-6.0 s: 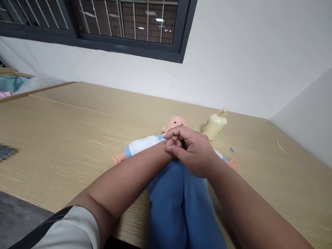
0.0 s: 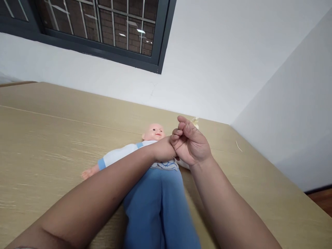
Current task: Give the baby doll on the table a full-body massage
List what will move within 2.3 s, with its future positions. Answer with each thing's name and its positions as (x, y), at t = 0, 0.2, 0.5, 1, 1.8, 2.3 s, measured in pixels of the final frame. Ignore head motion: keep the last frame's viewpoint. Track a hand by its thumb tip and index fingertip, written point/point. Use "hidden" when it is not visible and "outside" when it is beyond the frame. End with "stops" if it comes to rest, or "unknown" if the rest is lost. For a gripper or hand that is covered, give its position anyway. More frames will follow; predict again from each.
right hand: (184, 126)/(182, 118) (184, 126)/(183, 119) (199, 135)/(201, 131) (231, 156)/(233, 156) (223, 154)/(224, 156) (209, 155)/(208, 154)

